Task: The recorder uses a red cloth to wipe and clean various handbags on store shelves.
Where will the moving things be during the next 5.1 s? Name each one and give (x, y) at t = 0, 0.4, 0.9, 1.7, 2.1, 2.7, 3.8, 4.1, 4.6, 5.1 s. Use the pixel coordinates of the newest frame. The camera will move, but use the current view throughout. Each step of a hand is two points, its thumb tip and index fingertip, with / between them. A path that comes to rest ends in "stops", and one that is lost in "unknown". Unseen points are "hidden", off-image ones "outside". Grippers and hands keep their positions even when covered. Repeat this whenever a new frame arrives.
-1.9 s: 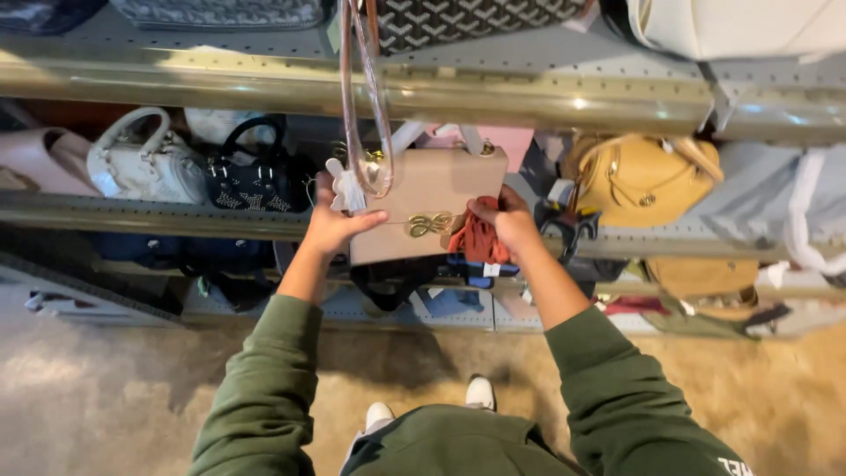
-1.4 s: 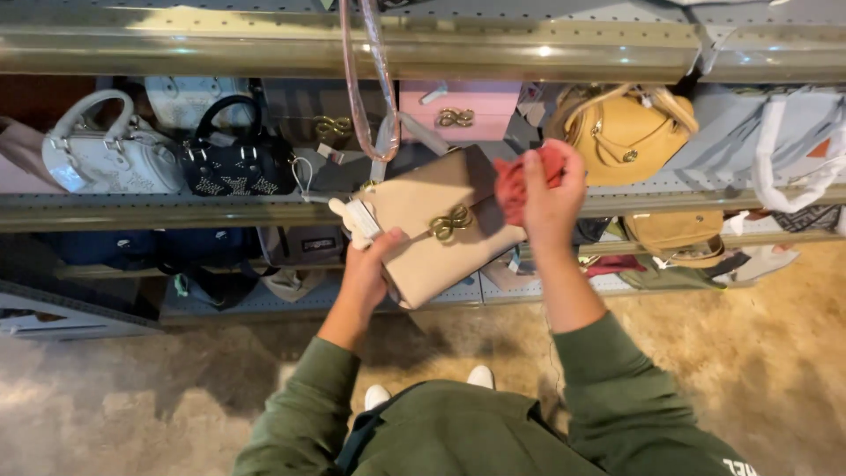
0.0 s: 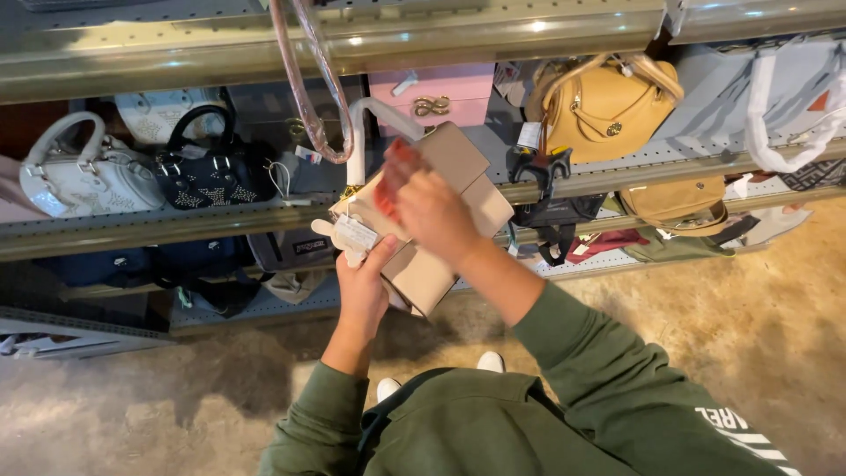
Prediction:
red cloth: (394, 178) (485, 142) (442, 206) (502, 173) (494, 232) (475, 280) (399, 209) (448, 156) (440, 182) hidden
beige handbag with gold clasp: (430, 218) (416, 211) (389, 203) (402, 208) (413, 213) (432, 225) (414, 203) (406, 226) (380, 201) (454, 261)
left hand: (390, 242)/(380, 224) (379, 227)/(372, 214) (349, 221)/(343, 208) (358, 236)/(349, 220) (366, 254)/(344, 210) (387, 242)/(342, 229) (371, 202)/(381, 195) (371, 218)/(368, 209) (340, 209)/(343, 202) (403, 256)/(420, 228)
right hand: (404, 203)/(410, 206) (488, 151)/(485, 143) (451, 216)/(450, 214) (502, 169)/(500, 170) (515, 199)/(486, 197) (480, 230)/(447, 238) (400, 248)/(382, 211) (439, 178)/(436, 154) (444, 214)/(432, 194) (490, 205)/(440, 239)

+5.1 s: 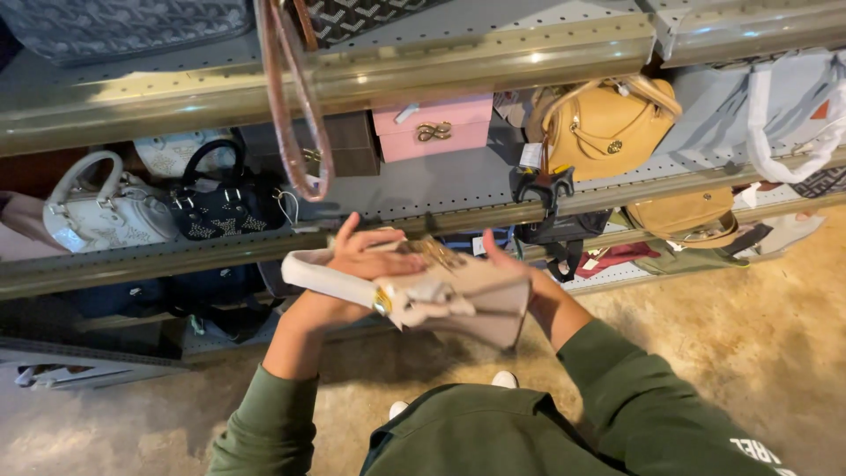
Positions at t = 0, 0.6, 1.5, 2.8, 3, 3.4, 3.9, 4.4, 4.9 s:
red cloth: hidden hidden (412, 204) (492, 135) (501, 134) (529, 119) (562, 147) (598, 191) (596, 200)
beige handbag with gold clasp: (452, 291) (405, 218) (341, 175) (346, 168) (349, 159) (349, 160) (344, 155) (337, 172) (334, 160)
pink handbag with gold clasp: (434, 126) (434, 126) (434, 126) (426, 113) (443, 114) (463, 117) (478, 134) (507, 176) (504, 187)
left hand: (399, 291)/(415, 263) (360, 261)/(352, 227) (292, 182)/(281, 146) (322, 188)/(267, 181) (319, 172)/(267, 168) (316, 179)/(270, 178) (323, 174)/(257, 168) (309, 196)/(264, 183) (286, 172)/(258, 162)
right hand: (489, 231)/(439, 265) (451, 261)/(445, 223) (391, 188)/(400, 171) (480, 115)/(485, 118) (480, 115)/(492, 121) (506, 103)/(516, 104) (543, 121)/(559, 124) (579, 164)/(593, 161) (579, 172)/(591, 168)

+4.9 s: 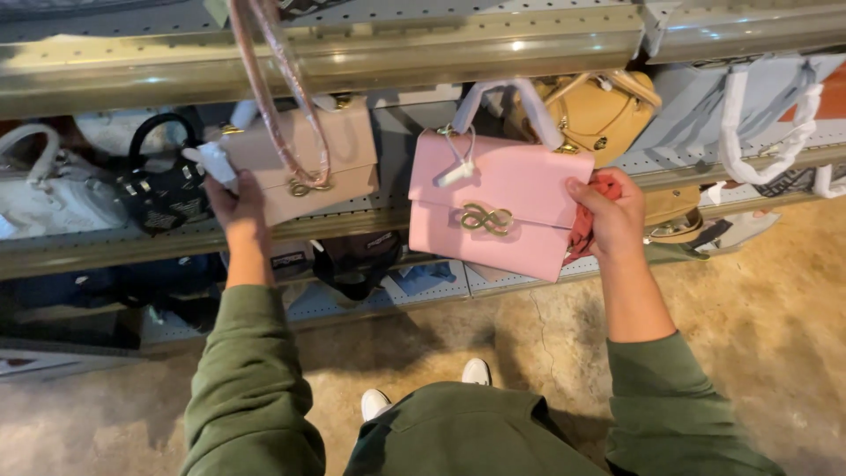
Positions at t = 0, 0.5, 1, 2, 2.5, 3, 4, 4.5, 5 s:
red cloth: (590, 214) (578, 219) (556, 232) (503, 207) (479, 196) (405, 327) (540, 212) (515, 231) (487, 252)
beige handbag with gold clasp: (304, 161) (297, 155) (289, 178) stops
pink handbag with gold clasp: (497, 205) (489, 215) (459, 247) (470, 286) (452, 288) (440, 247) (445, 274) (477, 249) (423, 268)
left hand: (249, 173)/(216, 161) (266, 182)/(222, 167) (373, 262)/(381, 224) (422, 295)/(413, 262) (412, 303)/(400, 263) (394, 284)/(385, 263) (385, 305)/(373, 268) (392, 266)/(412, 255) (410, 267)/(428, 254)
right hand: (572, 183)/(585, 179) (561, 188)/(573, 182) (532, 204)/(540, 195) (419, 264)/(425, 259) (482, 208)/(477, 194) (419, 342)/(409, 331) (536, 222)/(542, 210) (579, 230)/(520, 208) (477, 256)/(470, 229)

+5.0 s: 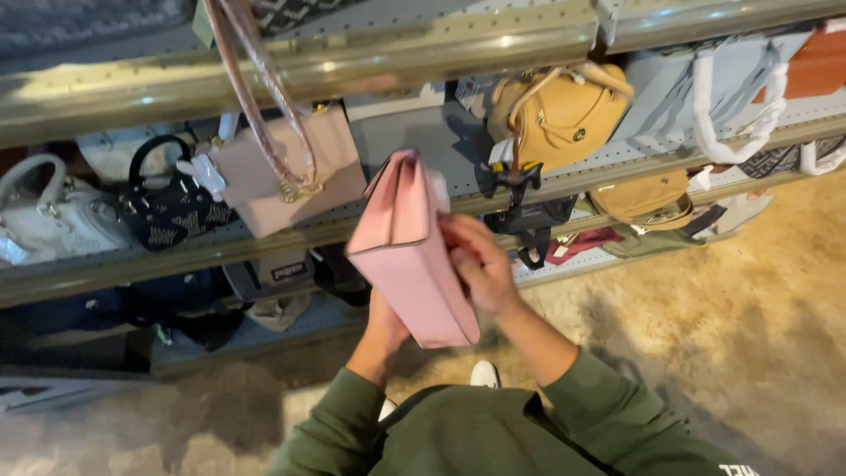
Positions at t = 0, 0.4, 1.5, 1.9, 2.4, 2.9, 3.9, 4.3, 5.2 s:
red cloth: (470, 234) (447, 252) (374, 281) (438, 198) (358, 248) (470, 153) (433, 266) (471, 212) hidden
pink handbag with gold clasp: (412, 254) (418, 280) (447, 264) (424, 273) (429, 235) (421, 246) (404, 209) (389, 221) (466, 260)
left hand: (402, 258)/(419, 246) (349, 252)/(399, 240) (393, 306)/(401, 256) (390, 313)/(399, 267) (385, 281)/(375, 235) (380, 303)/(376, 263) (360, 276)/(368, 244) (343, 278)/(352, 244) (461, 313)/(416, 242)
right hand: (462, 238)/(454, 215) (436, 260)/(424, 240) (382, 297)/(372, 249) (447, 211)/(436, 185) (362, 286)/(340, 259) (472, 160)/(469, 146) (443, 285)/(442, 258) (472, 224)/(473, 201) (485, 257)/(480, 234)

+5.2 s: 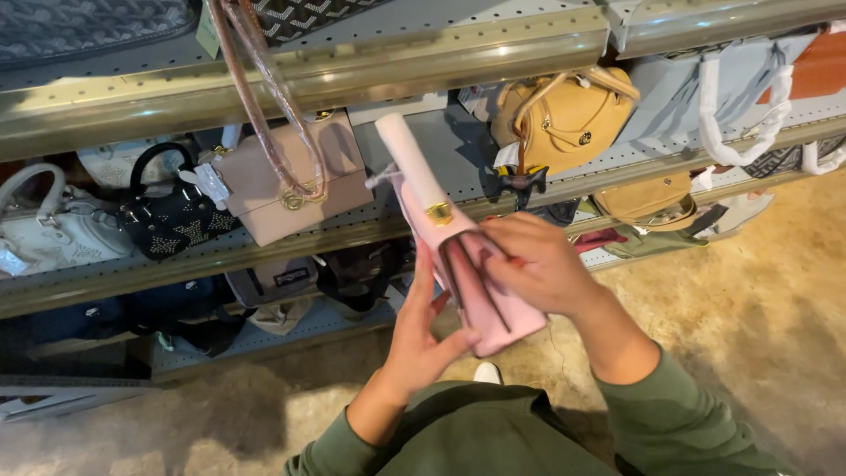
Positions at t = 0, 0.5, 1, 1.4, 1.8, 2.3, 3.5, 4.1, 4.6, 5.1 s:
red cloth: hidden hidden hidden outside outside (476, 144) hidden (501, 152) (553, 187) (562, 240)
pink handbag with gold clasp: (469, 264) (527, 195) outside outside outside outside stops
white handbag with gold clasp: (410, 106) (410, 106) (410, 106) (410, 106) (410, 106) hidden hidden (465, 138) (480, 172) (492, 271)
left hand: (467, 319)/(420, 248) (413, 260)/(383, 157) outside outside outside (435, 141)/(426, 127) (405, 85)/(385, 76) (411, 119)/(386, 118) (430, 180)/(389, 152) (443, 274)/(432, 244)
right hand: (491, 264)/(485, 240) (684, 99)/(679, 115) unknown

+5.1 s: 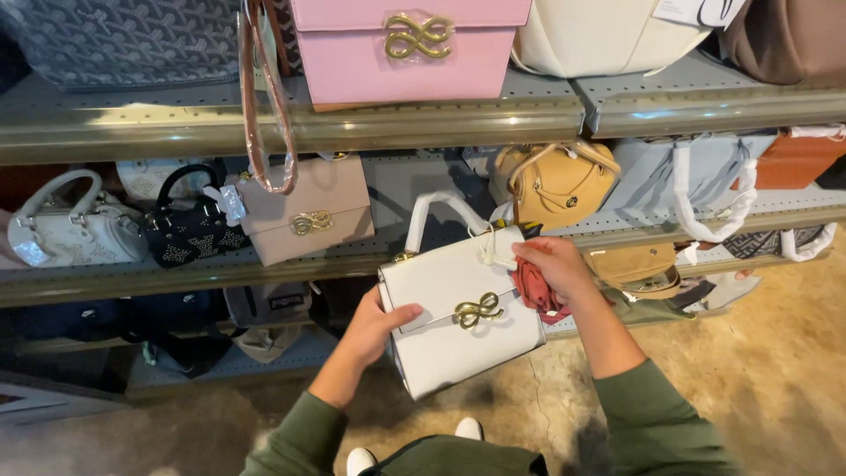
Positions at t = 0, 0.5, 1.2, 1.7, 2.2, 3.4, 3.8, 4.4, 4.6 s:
red cloth: (538, 288) (374, 329) (386, 288) (365, 312) (475, 254) (479, 338) (509, 277) (394, 260) (435, 222)
white handbag with gold clasp: (463, 312) (440, 302) (415, 300) (406, 281) (379, 287) (404, 281) (397, 278) (417, 299) (419, 303)
left hand: (417, 311)/(411, 280) (388, 320)/(387, 306) (377, 320)/(372, 295) (350, 304)/(357, 293) (320, 302)/(327, 285) (367, 309)/(371, 284) (373, 295)/(376, 280) (401, 323)/(399, 302) (402, 323)/(400, 301)
right hand: (517, 247)/(517, 255) (381, 350)/(366, 319) (403, 303)/(392, 278) (380, 324)/(374, 290) (478, 253)/(474, 238) (468, 286)/(450, 299) (516, 259)/(504, 256) (402, 275)/(388, 250) (439, 228)/(432, 213)

